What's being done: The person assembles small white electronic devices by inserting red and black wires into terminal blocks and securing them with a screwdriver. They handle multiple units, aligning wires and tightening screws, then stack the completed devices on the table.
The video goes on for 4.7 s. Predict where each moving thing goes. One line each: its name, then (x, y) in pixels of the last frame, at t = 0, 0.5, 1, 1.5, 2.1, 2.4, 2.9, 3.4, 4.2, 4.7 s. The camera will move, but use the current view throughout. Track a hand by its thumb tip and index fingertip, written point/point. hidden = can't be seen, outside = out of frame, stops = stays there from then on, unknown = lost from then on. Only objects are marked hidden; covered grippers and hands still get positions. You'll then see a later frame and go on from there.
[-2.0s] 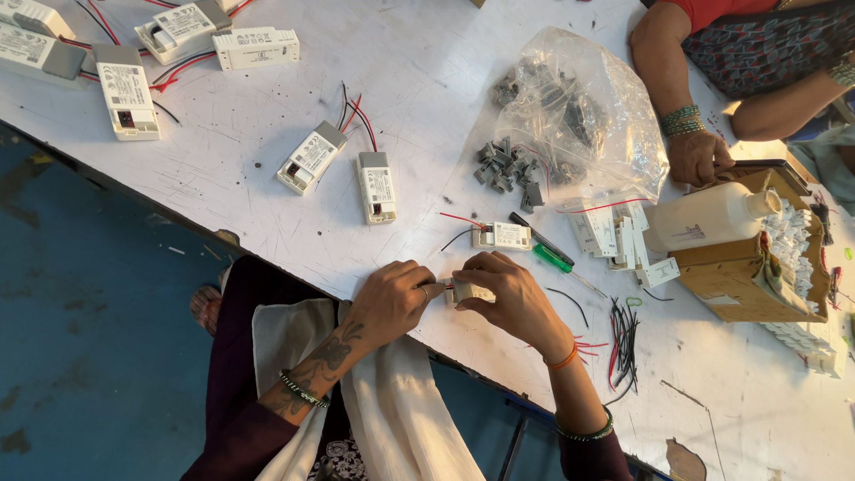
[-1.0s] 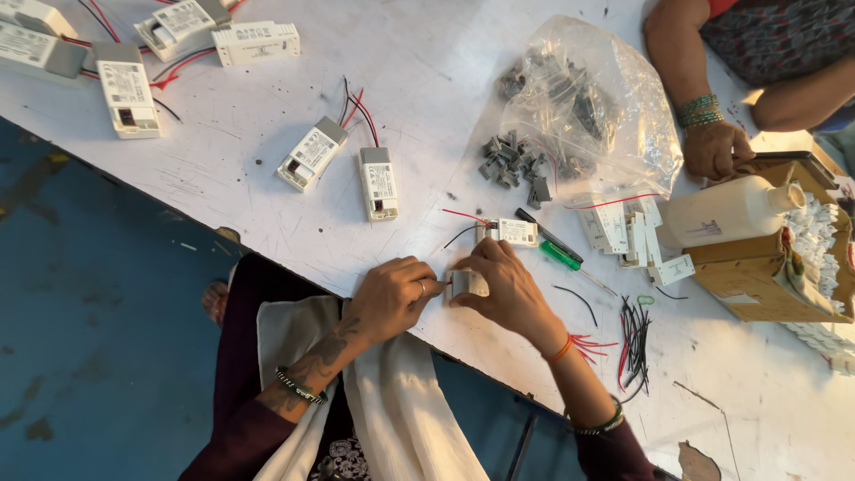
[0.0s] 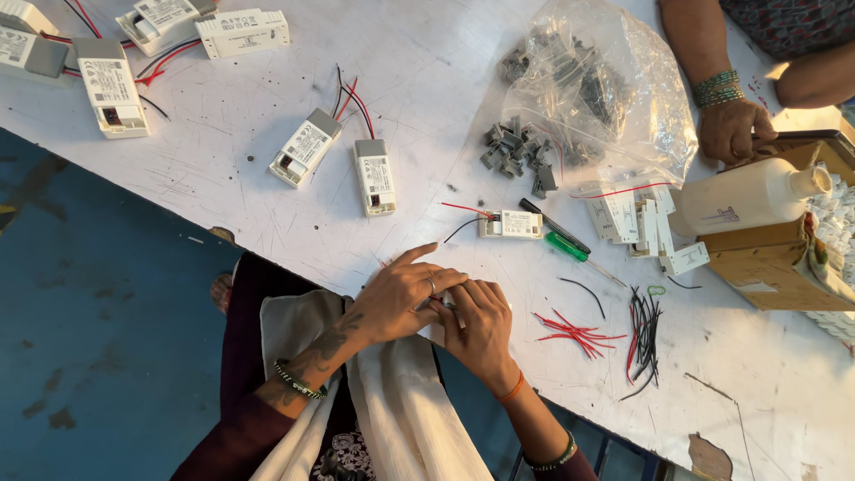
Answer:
white device with red and black wires: (448, 302) (486, 296) (437, 224) (412, 133) stops
white device with red and black wires: (512, 224) (512, 224) (512, 224) (512, 226) (477, 247) (478, 245) (472, 263) (470, 264) (463, 264) (457, 260)
grey plastic end cap: hidden hidden hidden hidden (486, 292) (489, 296) (467, 263) (457, 262) hidden hidden
left hand: (439, 310)/(464, 274) (450, 303)/(421, 225) (426, 223)/(403, 179) (470, 215)/(493, 195) (433, 243)/(453, 237) (433, 243)/(450, 236) (439, 257)/(443, 253) (437, 259)/(442, 257) (435, 267)/(439, 262) (432, 263)/(436, 256)
right hand: (437, 302)/(444, 287) (499, 276)/(477, 269) (518, 254)/(517, 236) (545, 172)/(537, 154) (490, 290)/(486, 270) (486, 311)/(479, 275) (471, 281)/(462, 245) (463, 281)/(449, 249) (467, 280)/(455, 263) (439, 276)/(448, 245)

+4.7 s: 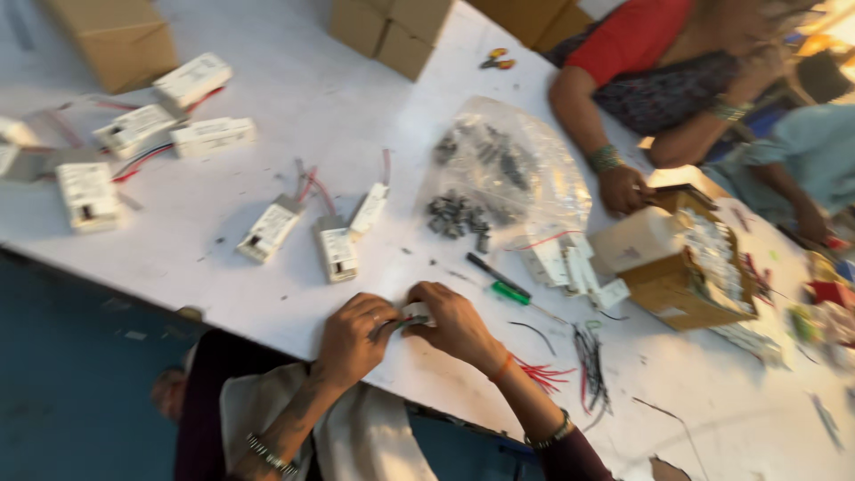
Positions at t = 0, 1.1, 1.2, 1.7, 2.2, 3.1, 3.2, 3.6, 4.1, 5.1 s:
white device with red and black wires: (417, 315) (424, 330) (432, 325) (440, 365) (426, 328) (341, 236) (334, 232) (337, 241) stops
grey plastic end cap: hidden hidden hidden (437, 362) (424, 335) (338, 221) stops
white device without wires: hidden hidden hidden hidden hidden hidden hidden (532, 252) (425, 327) (427, 349)
white device without wires: hidden hidden hidden hidden hidden hidden hidden hidden (583, 273) (451, 318)
left hand: (394, 322)/(397, 315) (415, 357)/(416, 289) (416, 349)/(404, 280) (444, 395)/(448, 329) (425, 349)/(407, 298) (374, 280)/(368, 251) (361, 275)/(357, 243) (362, 276)/(362, 247) (425, 348)/(419, 290) (424, 371)/(438, 290)
right hand: (402, 334)/(407, 303) (409, 339)/(414, 315) (420, 331)/(425, 308) (415, 375)/(436, 344) (432, 323)/(437, 289) (530, 273)/(557, 259) (518, 262)/(553, 249) (512, 260)/(543, 240) (423, 359)/(442, 303) (468, 316)/(469, 302)

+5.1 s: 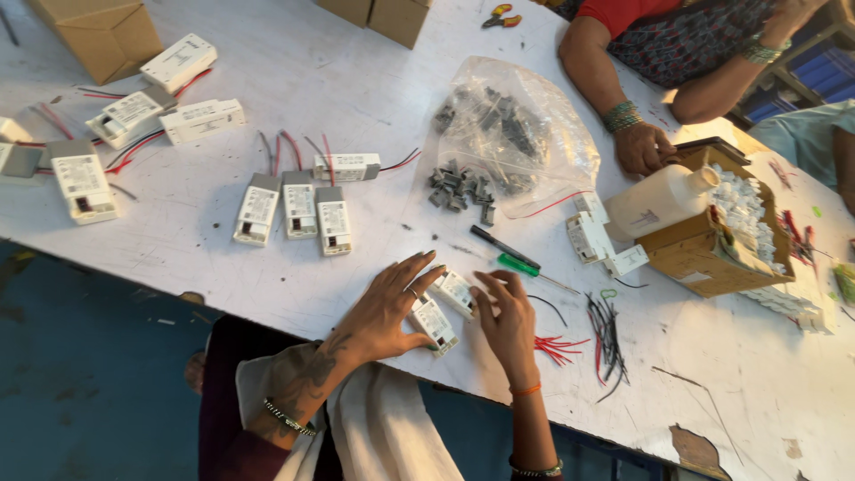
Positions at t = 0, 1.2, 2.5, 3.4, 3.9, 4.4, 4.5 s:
white device without wires: (433, 325) (431, 328) (415, 338) stops
white device without wires: (457, 293) (437, 304) (420, 309) stops
white device without wires: (588, 238) (455, 284) (424, 284) stops
white device without wires: (627, 261) (627, 261) (627, 261) (571, 262) (463, 238) (441, 241) (441, 241)
left hand: (432, 346)/(442, 265) (441, 355)/(447, 263) (457, 332)/(447, 249) (444, 342)/(441, 261) (442, 339)/(438, 262) stops
right hand: (476, 289)/(476, 275) (466, 289)/(462, 272) (477, 263)/(472, 236) (590, 256)/(566, 239) (466, 227)/(459, 223) (544, 205)/(542, 204) (571, 200)/(571, 195)

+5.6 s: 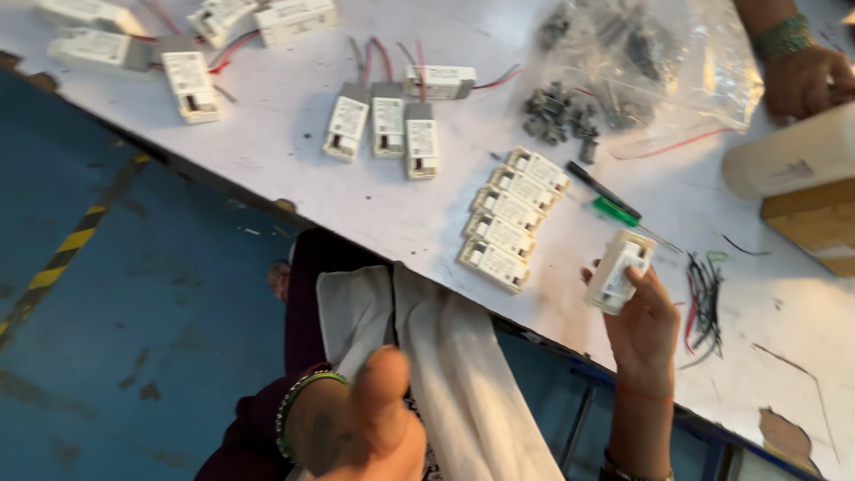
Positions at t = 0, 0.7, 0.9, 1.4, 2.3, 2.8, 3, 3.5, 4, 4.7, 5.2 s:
white device without wires: (620, 271) (589, 278) (558, 299) (488, 295) (482, 290) (486, 287) (483, 286) (495, 277) stops
bunch of black wires: (704, 301) (704, 301) (704, 301) (704, 301) (704, 301) (704, 301) (704, 301) (704, 301) (690, 301) (707, 301) (739, 297)
left hand: outside outside outside outside (490, 221)/(474, 172) (469, 190)/(471, 157) (474, 160)/(481, 134) (519, 191)/(496, 124) (517, 310)/(529, 233) (513, 306)/(529, 225) (541, 296)/(556, 248)
right hand: (636, 273)/(619, 254) (604, 290)/(614, 271) (577, 312)/(587, 281) (489, 319)/(516, 288) (526, 271)/(557, 244) (568, 257)/(572, 228) (595, 220)/(582, 194) (601, 220)/(595, 194) (688, 330)/(712, 332) (717, 310)/(720, 314) (742, 308)/(732, 301)

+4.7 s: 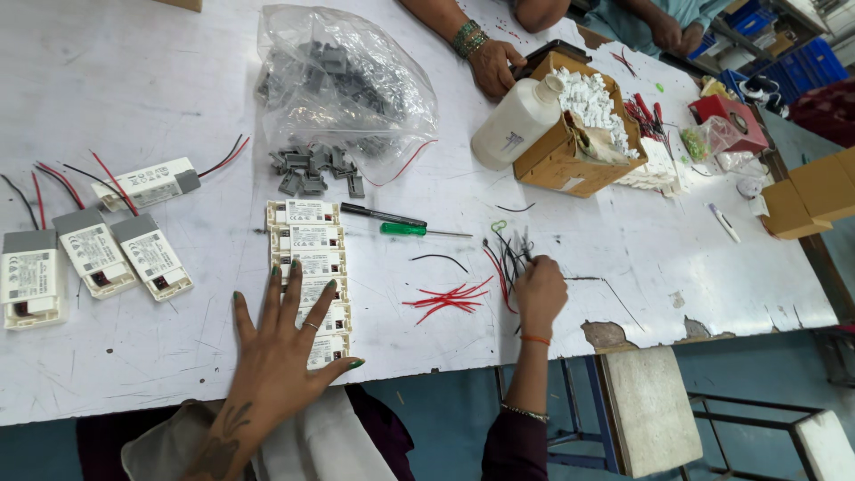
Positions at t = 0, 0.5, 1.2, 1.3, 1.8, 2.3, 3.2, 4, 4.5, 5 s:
bunch of black wires: (520, 258) (528, 251) (297, 302) (300, 305) (299, 302) (332, 332) (270, 326) (226, 354) (305, 384) (339, 360)
green-handled screwdriver: (413, 230) (413, 230) (413, 230) (413, 230) (413, 230) (413, 230) (413, 230) (436, 208) (326, 202) (327, 209)
left hand: (358, 360)/(334, 278) (367, 345)/(358, 294) (283, 285)/(301, 285) (286, 287)/(303, 286) (315, 304)/(342, 307) (337, 352)/(349, 369) (286, 332)/(304, 336) (246, 351)/(248, 346) (306, 399)/(312, 381) (339, 374)/(335, 356)
right hand: (529, 261)/(533, 262) (534, 258)/(527, 254) (382, 302)/(362, 301) (392, 306)/(372, 293) (366, 310)/(357, 284) (336, 314)/(314, 274) (387, 259)/(375, 244) (430, 214)/(433, 201) (315, 206)/(304, 189) (322, 216)/(309, 182)

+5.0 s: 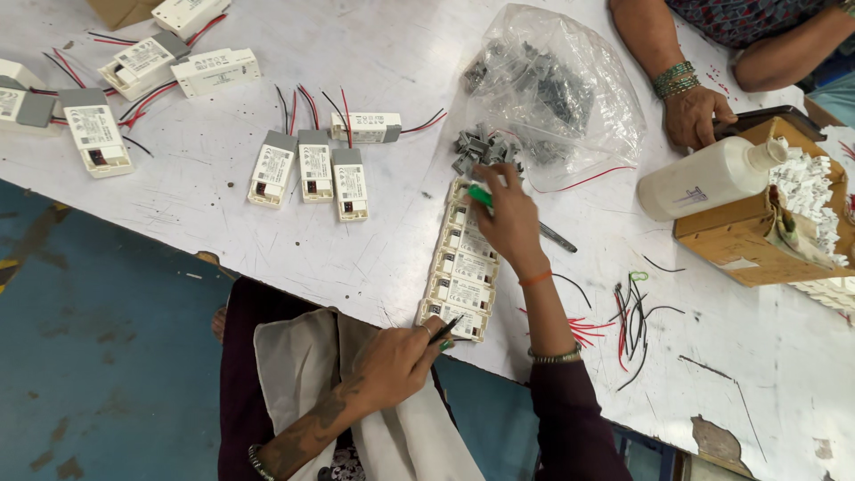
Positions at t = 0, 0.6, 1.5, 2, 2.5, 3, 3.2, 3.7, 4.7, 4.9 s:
bunch of black wires: (442, 333) (402, 307) (408, 307) (411, 308) (416, 306) (419, 311) (403, 307) (372, 254) (417, 274) (420, 277)
green-handled screwdriver: (481, 196) (552, 299) (510, 316) (506, 316) (502, 318) (496, 316) (496, 314) (507, 306) (509, 280) (508, 281)
left hand: (436, 344)/(437, 327) (413, 315)/(386, 329) (416, 313)/(393, 326) (416, 313)/(398, 324) (419, 312)/(405, 320) (423, 318)/(409, 324) (411, 315)/(416, 311) (385, 259)/(381, 254) (425, 281)/(426, 275) (425, 281)/(419, 283)
right hand: (474, 200)/(476, 167) (610, 284)/(551, 303) (537, 294)/(513, 330) (528, 293)/(509, 331) (520, 296)/(508, 334) (514, 296)/(503, 335) (515, 292)/(503, 330) (529, 283)/(510, 320) (529, 253)/(515, 290) (528, 255)/(513, 293)

